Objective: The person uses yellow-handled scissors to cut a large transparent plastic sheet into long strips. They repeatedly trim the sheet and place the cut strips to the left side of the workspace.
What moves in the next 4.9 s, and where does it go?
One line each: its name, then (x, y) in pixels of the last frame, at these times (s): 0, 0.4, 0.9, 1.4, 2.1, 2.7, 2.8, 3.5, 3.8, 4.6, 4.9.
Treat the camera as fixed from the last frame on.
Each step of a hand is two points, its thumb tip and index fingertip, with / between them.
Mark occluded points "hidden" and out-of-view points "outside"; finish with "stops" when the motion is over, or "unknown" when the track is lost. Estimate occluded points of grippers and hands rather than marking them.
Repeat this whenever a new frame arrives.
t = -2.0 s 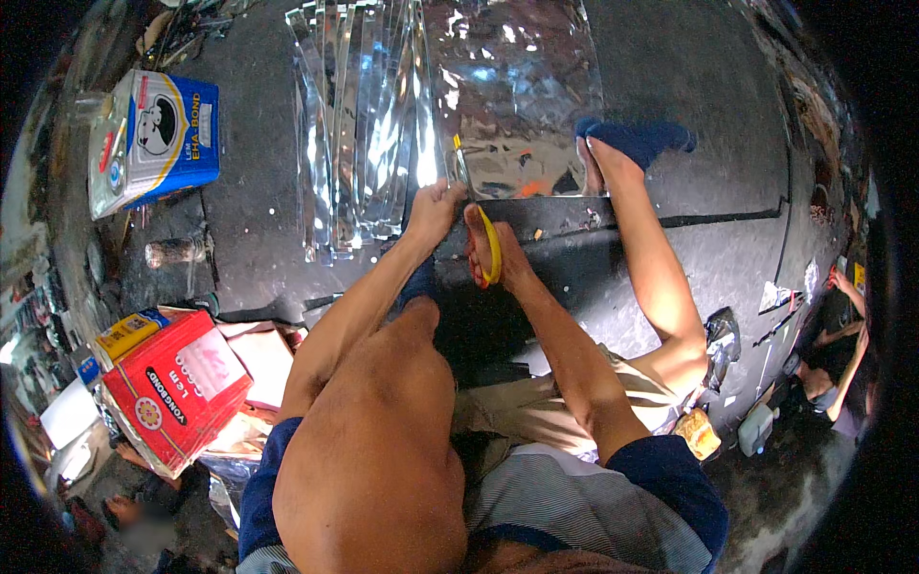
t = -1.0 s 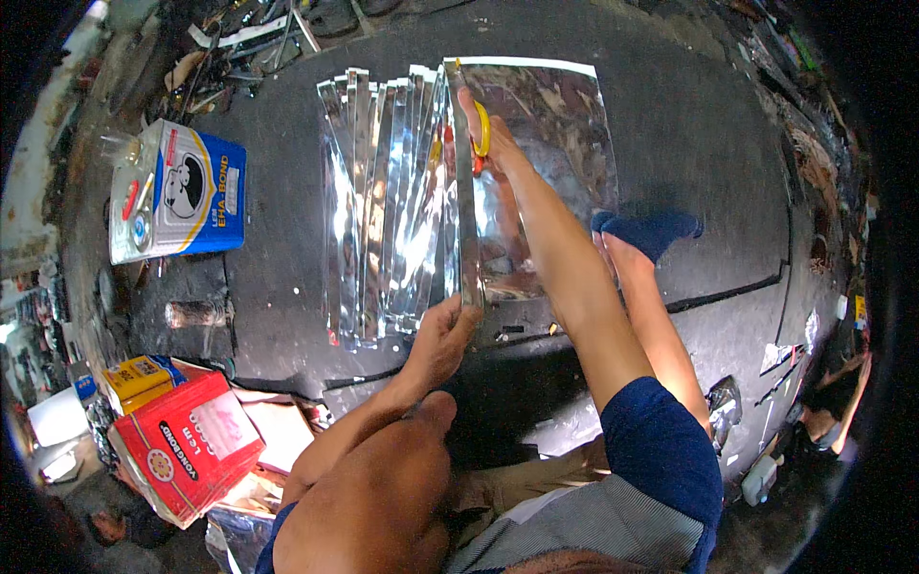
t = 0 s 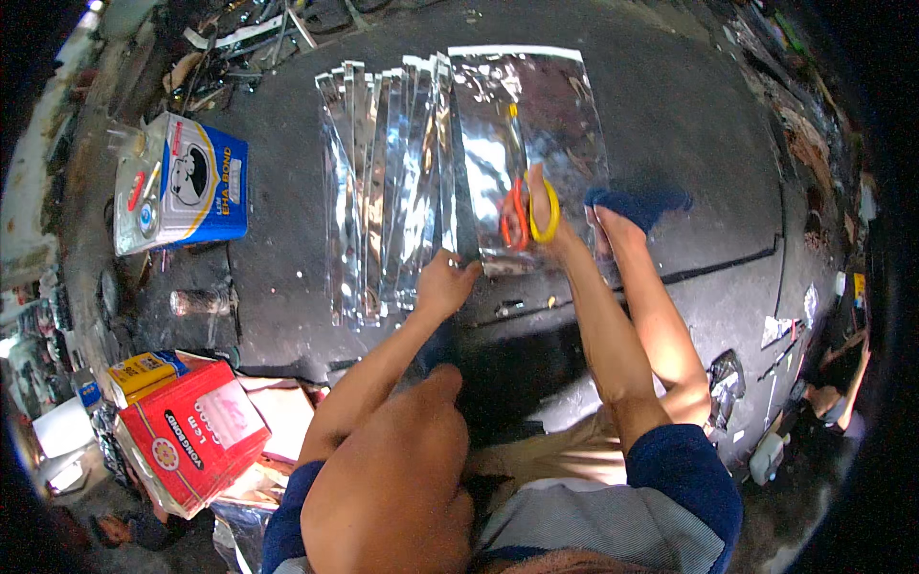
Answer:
yellow and red handled scissors: (524, 189) (525, 363) (518, 331) (512, 317) (505, 259) (490, 153) (478, 137) (474, 68) (500, 91) (527, 356) (511, 341)
large shiny plastic sheet: (528, 146) (537, 173) (538, 173) (540, 175) (540, 166) (540, 138) (531, 133) (539, 119) (539, 119) (550, 163) (547, 169)
long shiny plastic strip: hidden hidden hidden hidden hidden (479, 176) (471, 168) (460, 157) (418, 166) hidden hidden
left hand: (471, 266)/(452, 263) (486, 256)/(487, 249) (485, 242)/(485, 250) (496, 259)/(495, 268) (497, 256)/(503, 264) (498, 265)/(498, 279) (492, 265)/(493, 280) (468, 288)/(470, 301) (415, 268)/(388, 261) (488, 235)/(490, 235) (487, 238)/(492, 242)
right hand: (536, 166)/(511, 209) (539, 356)/(514, 389) (526, 322)/(509, 357) (515, 309)/(506, 345) (503, 240)/(501, 280) (482, 133)/(481, 169) (475, 113)/(475, 142) (466, 46)/(472, 89) (510, 70)/(499, 111) (542, 345)/(514, 381) (521, 328)/(500, 369)

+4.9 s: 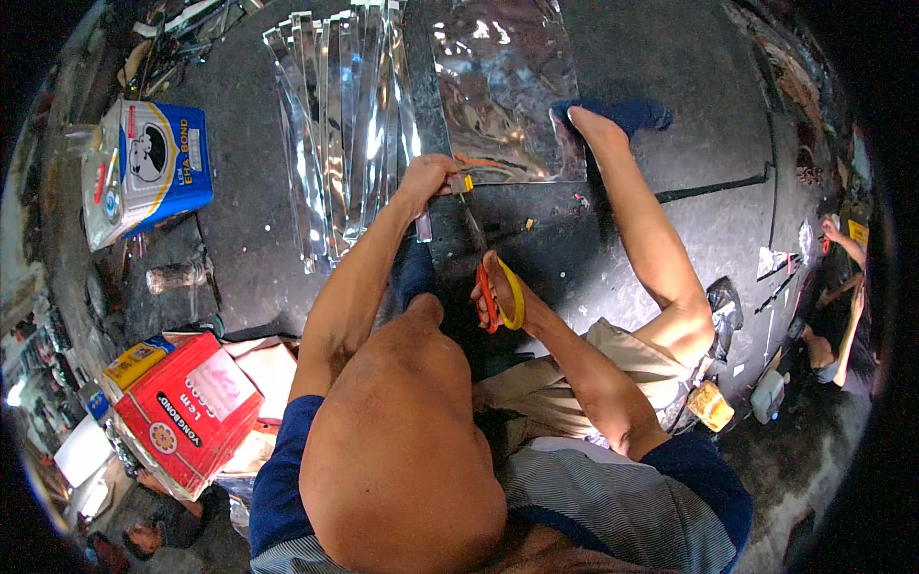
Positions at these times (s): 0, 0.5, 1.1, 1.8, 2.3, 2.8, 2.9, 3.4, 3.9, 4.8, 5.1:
yellow and red handled scissors: (488, 267) (496, 247) (496, 235) (491, 220) (480, 156) (456, 65) (455, 46) (432, 5) (483, 38) (502, 257) (501, 235)
large shiny plastic sheet: (507, 83) (507, 82) (513, 83) (509, 82) (510, 75) (508, 52) (508, 47) (503, 45) (503, 45) (521, 84) (524, 84)
long shiny plastic strip: hidden hidden hidden hidden hidden (451, 93) (452, 83) (428, 73) (385, 85) hidden hidden
left hand: (455, 165)/(461, 169) (472, 178)/(468, 193) (474, 185)/(476, 195) (472, 177)/(476, 183) (471, 173)/(479, 182) (475, 176)/(477, 191) (475, 177)/(476, 195) (457, 193)/(457, 214) (423, 195)/(395, 189) (470, 155)/(472, 158) (475, 162)/(469, 176)
right hand: (497, 252)/(480, 299) (499, 234)/(490, 275) (496, 224)/(491, 266) (491, 207)/(488, 249) (469, 138)/(470, 173) (445, 41)/(449, 76) (440, 19)/(444, 46) outside/(430, 24) (486, 14)/(474, 60) (509, 243)/(490, 285) (501, 224)/(490, 263)

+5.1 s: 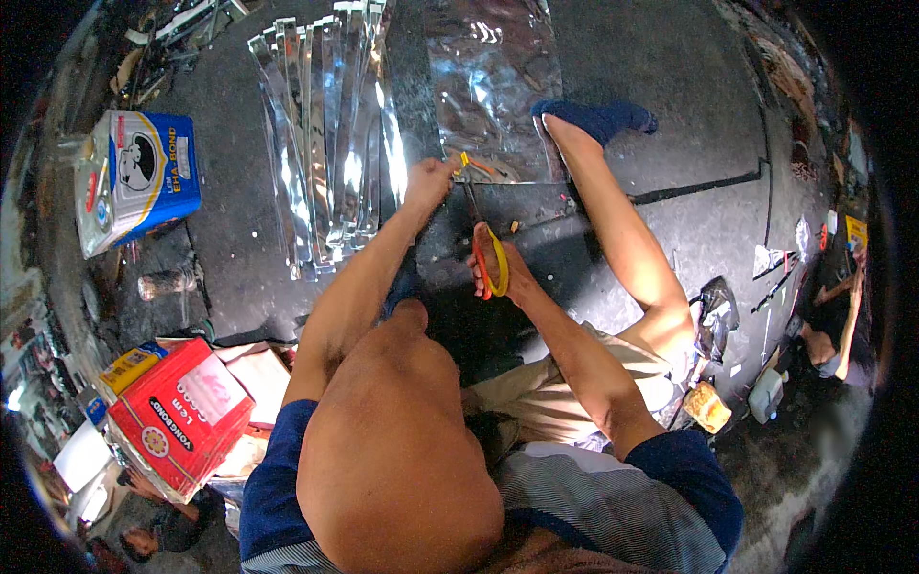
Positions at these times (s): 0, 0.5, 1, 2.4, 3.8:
yellow and red handled scissors: (484, 238) (479, 230) (475, 184) outside (503, 248)
large shiny plastic sheet: (497, 83) (500, 82) (495, 71) outside (503, 83)
left hand: (457, 164)/(452, 179) (461, 174)/(457, 184) (461, 169)/(466, 184) (441, 198)/(441, 212) (469, 155)/(471, 162)
right hand: (482, 227)/(473, 267) (477, 218)/(475, 261) (468, 169)/(471, 211) outside/(425, 6) (499, 240)/(491, 270)

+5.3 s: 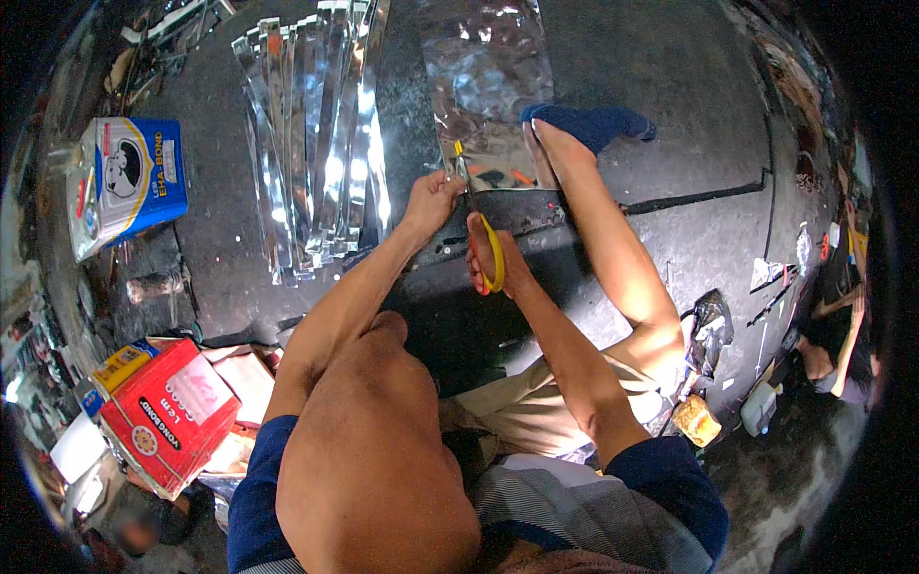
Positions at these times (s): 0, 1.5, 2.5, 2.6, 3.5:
yellow and red handled scissors: (478, 230) (433, 4) (501, 127) (515, 182) (491, 296)
large shiny plastic sheet: (490, 86) (489, 40) (477, 52) (477, 52) (452, 64)
left hand: (463, 180)/(464, 192) (443, 180)/(429, 204) (442, 189)/(439, 190) (463, 182)/(463, 187) (440, 155)/(438, 156)
right hand: (476, 218)/(475, 262) outside/(424, 1) (527, 104)/(486, 149) (546, 165)/(495, 204) (514, 285)/(473, 321)

